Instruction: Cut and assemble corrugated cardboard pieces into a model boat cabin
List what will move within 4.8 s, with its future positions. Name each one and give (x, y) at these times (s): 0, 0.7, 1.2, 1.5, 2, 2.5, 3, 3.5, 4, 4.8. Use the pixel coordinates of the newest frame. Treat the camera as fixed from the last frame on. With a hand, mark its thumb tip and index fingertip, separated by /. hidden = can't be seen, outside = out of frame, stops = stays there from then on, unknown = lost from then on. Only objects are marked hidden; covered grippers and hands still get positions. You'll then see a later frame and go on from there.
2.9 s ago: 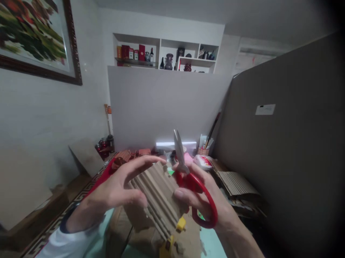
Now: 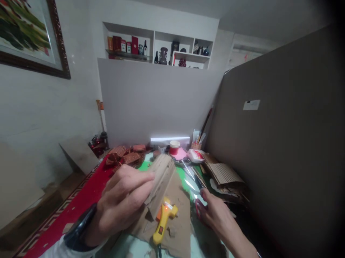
corrugated cardboard cabin piece: (158, 182) (174, 197) (159, 171) (166, 180) (190, 187) (185, 206) (180, 206) (184, 197) (186, 201) (161, 195)
red-handled scissors: (199, 201) (206, 207) (218, 219) stops
left hand: (147, 192)/(161, 184) (163, 222)/(176, 212) (146, 168)/(156, 168) (156, 190)/(160, 187) (169, 187)/(179, 178) (177, 189)/(179, 191) (178, 190)/(179, 198) (178, 203)/(189, 213) (179, 192)/(185, 201) (156, 172)/(158, 178)
right hand: (199, 201)/(200, 202) (186, 224)/(172, 231) (177, 210)/(179, 202) (184, 188)/(183, 172) (198, 168)/(193, 152) (191, 175)/(191, 159) (183, 195)/(178, 188) (195, 197)/(191, 202) (207, 165)/(205, 166) (209, 193)/(207, 190)

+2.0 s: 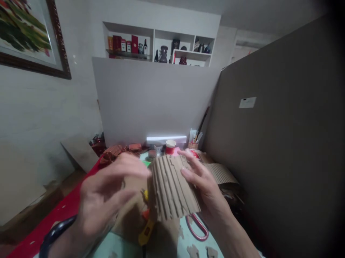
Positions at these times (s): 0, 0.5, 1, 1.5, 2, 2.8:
corrugated cardboard cabin piece: (172, 188) (163, 207) (156, 208) (161, 198) (163, 202) (138, 195)
left hand: (141, 188)/(153, 179) (156, 189)/(158, 192) (156, 191)/(157, 199) (154, 204)/(162, 216) (156, 193)/(162, 202) (134, 171)/(137, 178)
right hand: (181, 168)/(180, 152) (174, 175)/(175, 158) (161, 196)/(155, 189) (172, 198)/(165, 204) (191, 165)/(189, 165) (198, 193)/(196, 191)

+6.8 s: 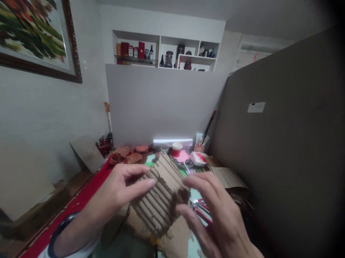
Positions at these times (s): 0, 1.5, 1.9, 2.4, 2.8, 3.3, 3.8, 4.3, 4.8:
corrugated cardboard cabin piece: (160, 193) (168, 204) (176, 202) (171, 198) (170, 200) (172, 203) (170, 207) (165, 224) (171, 223)
left hand: (159, 181)/(163, 184) (160, 195)/(176, 193) (166, 198)/(176, 203) (161, 191)/(174, 191) (166, 192)/(180, 191) (167, 194)/(177, 200) (163, 190)/(172, 190) (170, 202)/(176, 210) (161, 203)/(169, 209)
right hand: (183, 201)/(182, 184) (180, 181)/(181, 196) (198, 171)/(197, 182) (218, 205)/(215, 203) (191, 202)/(187, 218) (201, 194)/(204, 211) (210, 202)/(210, 209) (184, 196)/(185, 217) (217, 186)/(213, 191)

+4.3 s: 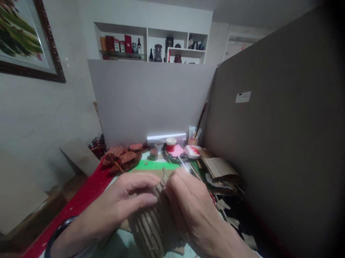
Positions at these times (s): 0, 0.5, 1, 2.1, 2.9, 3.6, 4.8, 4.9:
corrugated cardboard cabin piece: (155, 219) (161, 216) (155, 214) (146, 184) (157, 191) (154, 207) (156, 213) (157, 212)
red-handled scissors: (197, 203) (197, 203) (193, 197) hidden (183, 202) (177, 199) (183, 181) (181, 181)
left hand: (160, 196)/(166, 203) (151, 199)/(159, 203) (153, 188)/(166, 184) (140, 167)/(149, 159) (151, 180)/(162, 175) (157, 184)/(159, 196) (161, 189)/(175, 180) (161, 189)/(175, 181)
right hand: (173, 188)/(175, 209) (208, 175)/(205, 181) (201, 205)/(191, 197) unknown

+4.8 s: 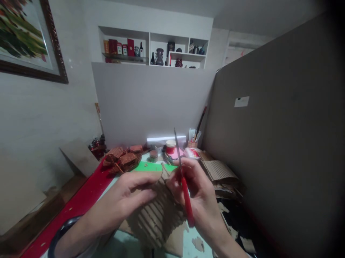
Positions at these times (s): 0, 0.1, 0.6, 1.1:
corrugated cardboard cabin piece: (157, 212) (158, 211) (168, 211) (163, 212)
red-handled scissors: (183, 181) (181, 182) (195, 161) (176, 179)
left hand: (161, 190)/(175, 181) (162, 190)/(175, 182) (162, 191)/(174, 179) (168, 188)/(172, 190)
right hand: (166, 183)/(174, 169) (167, 183)/(174, 169) (178, 163)/(186, 154) (169, 185)/(172, 168)

